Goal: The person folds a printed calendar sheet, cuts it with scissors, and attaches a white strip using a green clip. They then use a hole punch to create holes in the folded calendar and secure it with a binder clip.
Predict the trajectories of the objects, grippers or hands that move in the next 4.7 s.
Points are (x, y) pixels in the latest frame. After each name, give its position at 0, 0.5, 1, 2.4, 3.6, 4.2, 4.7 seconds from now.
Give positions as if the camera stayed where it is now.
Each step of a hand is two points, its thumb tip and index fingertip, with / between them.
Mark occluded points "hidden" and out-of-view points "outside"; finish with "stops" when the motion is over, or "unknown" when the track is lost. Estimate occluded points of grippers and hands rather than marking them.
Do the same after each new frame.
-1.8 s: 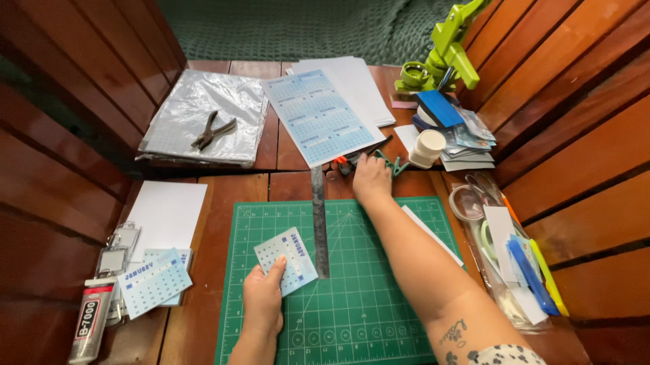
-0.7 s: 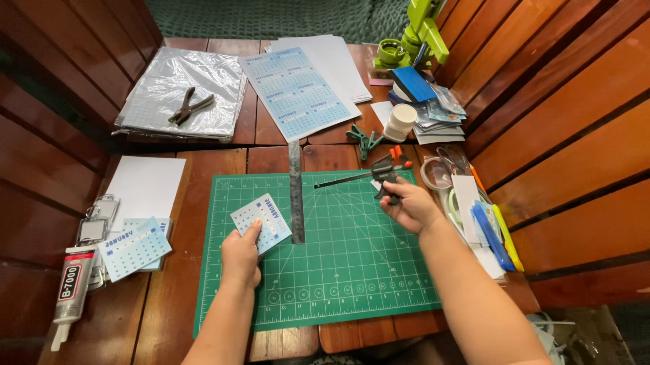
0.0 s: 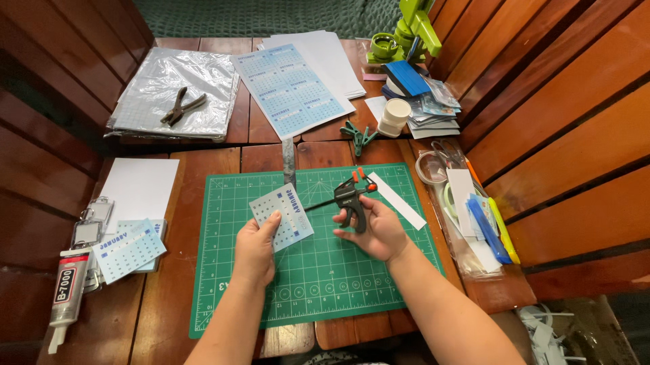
stack of small January calendar cards: (281, 216) (288, 225) (297, 232) (270, 216) (280, 224) stops
black bar clamp with orange jaws: (347, 195) (344, 208) (351, 214) (352, 227) (327, 241) stops
left hand: (278, 212)/(276, 215) (286, 218)/(285, 220) (295, 225)/(293, 226) (268, 211)/(263, 215) (277, 230)/(274, 222) stops
right hand: (362, 196)/(345, 203) (365, 210)/(330, 199) (370, 218)/(334, 204) (341, 249)/(334, 250) (324, 242)/(333, 250) (326, 248)/(333, 253) (331, 248)/(336, 254)

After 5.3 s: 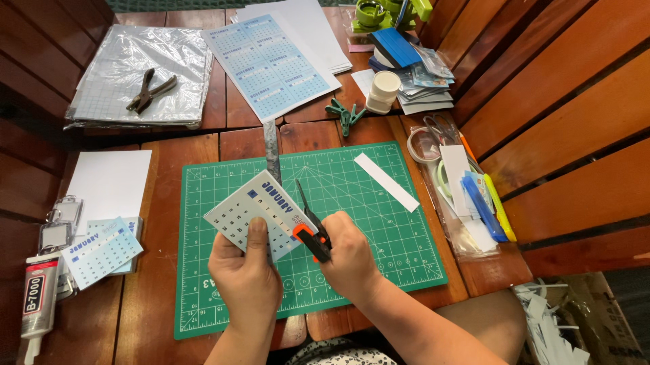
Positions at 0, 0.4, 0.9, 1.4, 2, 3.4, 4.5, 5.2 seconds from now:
stack of small January calendar cards: (260, 216) (261, 217) (257, 217) (256, 219) (252, 220) (252, 225) (242, 224) (248, 223)
left hand: (257, 224)/(253, 213) (257, 224)/(255, 216) (254, 226)/(250, 216) (255, 228)/(250, 217) (251, 230)/(246, 219) (250, 235)/(243, 222) (242, 234)/(233, 218) (247, 233)/(243, 222)
right hand: (319, 238)/(325, 241) (321, 237)/(323, 241) (320, 237)/(326, 241) (321, 237)/(328, 239) (315, 238)/(325, 235) (311, 238)/(331, 245) (309, 249)/(319, 246) (314, 243)/(336, 252)

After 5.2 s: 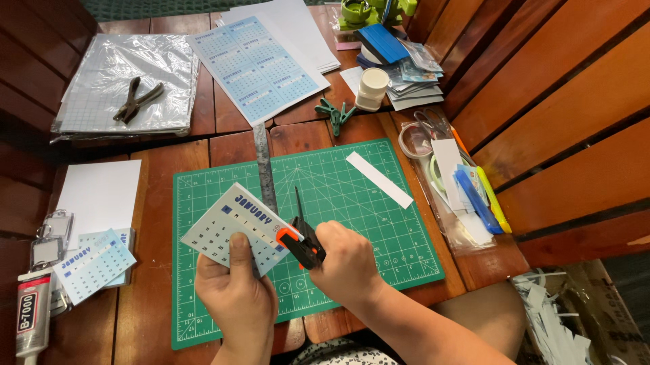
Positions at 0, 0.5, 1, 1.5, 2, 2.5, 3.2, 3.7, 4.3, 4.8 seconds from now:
stack of small January calendar cards: (237, 229) (240, 228) (245, 224) (258, 230) (282, 248) (297, 252) (300, 266) (295, 261) (280, 234) (292, 223)
black bar clamp with orange jaws: (304, 239) (305, 241) (306, 240) (316, 261) (327, 269) (328, 276) (323, 287) (313, 292) (322, 268) (336, 186)
left hand: (236, 240)/(232, 229) (239, 238)/(232, 222) (243, 233)/(235, 220) (260, 239)/(257, 228) (286, 257)/(280, 246) (296, 262)/(278, 238) (286, 273)/(278, 256) (276, 262)/(277, 243) (267, 226)/(257, 214) (284, 229)/(276, 209)
right hand: (307, 245)/(328, 253) (305, 252)/(327, 254) (310, 248)/(330, 254) (329, 242)/(316, 218) (319, 240)/(318, 220) (330, 242)/(340, 218) (335, 253)/(340, 234) (333, 251)/(331, 241) (307, 238)/(303, 228) (317, 225)/(308, 216)

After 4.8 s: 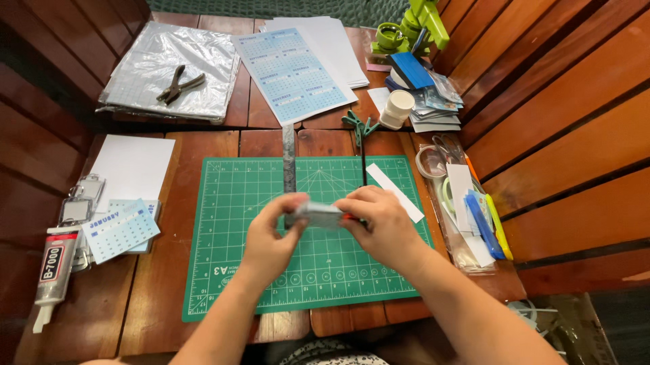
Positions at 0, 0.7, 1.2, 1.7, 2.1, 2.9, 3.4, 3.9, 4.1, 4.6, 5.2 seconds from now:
stack of small January calendar cards: (318, 215) (319, 230) (326, 232) (329, 234) (331, 234) (345, 237) (342, 238) (342, 238) (360, 232) stops
black bar clamp with orange jaws: (364, 187) (363, 193) (364, 196) (362, 194) (362, 193) (372, 213) (370, 212) (370, 214) (380, 211) stops
white paper strip: (395, 192) (395, 192) (395, 192) (395, 192) (395, 192) (393, 189) (390, 189) (400, 174) (405, 169) (321, 220) (312, 235)
left hand: (310, 220)/(306, 200) (324, 236)/(322, 225) (324, 238)/(321, 228) (324, 244)/(321, 234) (324, 244)/(321, 233) (328, 241)/(325, 231) (326, 241)/(322, 230) (324, 247)/(318, 233) (302, 223)/(296, 211) (341, 237)/(340, 229) (324, 238)/(324, 234)
right hand: (340, 221)/(334, 210) (349, 232)/(344, 227) (340, 236)/(344, 230) (340, 236)/(345, 233) (342, 236)/(345, 231) (401, 211)/(412, 198) (399, 212)/(410, 200) (411, 198)/(418, 198) (409, 202)/(425, 195) (352, 257)/(355, 230) (376, 256)/(378, 234)

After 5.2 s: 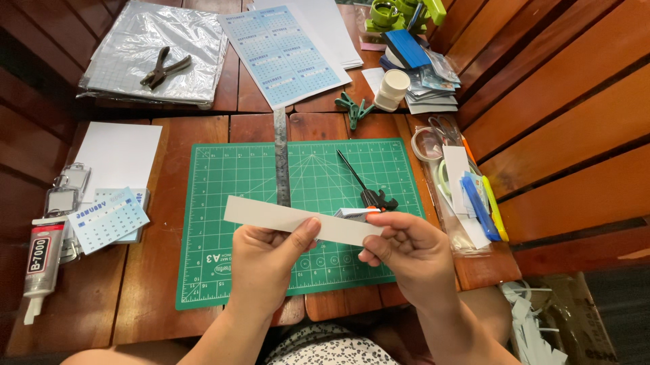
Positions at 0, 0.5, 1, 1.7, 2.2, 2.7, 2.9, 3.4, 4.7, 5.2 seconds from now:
stack of small January calendar cards: (351, 214) (351, 214) (361, 218) (360, 217) (339, 217) stops
black bar clamp with orange jaws: (372, 198) (372, 198) (372, 198) (375, 190) (363, 184) (361, 183) (361, 183) (360, 183) (364, 186) (366, 185)
white paper strip: (303, 222) (383, 210) (319, 226) (316, 217) (293, 217) (291, 217) (291, 217) (290, 218) (308, 207) (316, 205)
left hand: (315, 225)/(315, 221) (335, 243)/(325, 188) (352, 237)/(336, 201) (342, 219)/(337, 196) (322, 218)/(313, 201) (320, 217)/(312, 202) (318, 216)/(311, 201) (317, 216)/(309, 202) (304, 207)/(292, 200) (317, 220)/(317, 206)
right hand: (368, 242)/(371, 220) (414, 218)/(420, 213) (364, 223)/(366, 218) (361, 217)/(363, 198) (342, 219)/(341, 205) (338, 214)/(338, 210) stops

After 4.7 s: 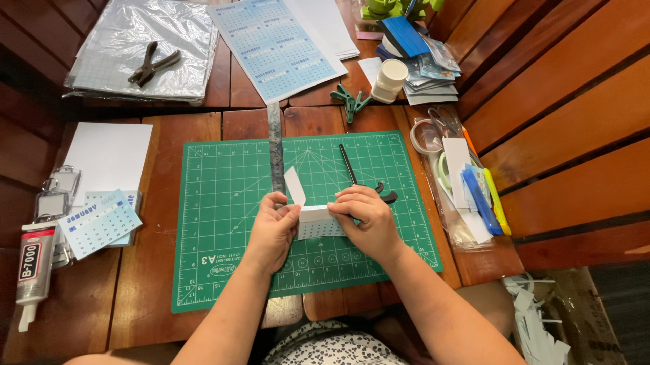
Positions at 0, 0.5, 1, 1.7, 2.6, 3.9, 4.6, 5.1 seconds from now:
white paper strip: (302, 206) (310, 204) (317, 212) (320, 216) (314, 218) (324, 214) (325, 216) (315, 217)
left hand: (298, 205)/(286, 198) (312, 219)/(311, 204) (311, 219)/(308, 199) (313, 219)/(317, 210) (317, 218)/(321, 209) (324, 219)/(325, 211) (323, 221)/(325, 212) (309, 224)/(310, 211)
right hand: (330, 210)/(329, 210) (330, 210)/(330, 210) (334, 211)/(332, 212) (332, 215)/(330, 216) (330, 215)/(329, 215) (331, 219)/(331, 193) (331, 219)/(334, 215) (330, 218)/(334, 216)

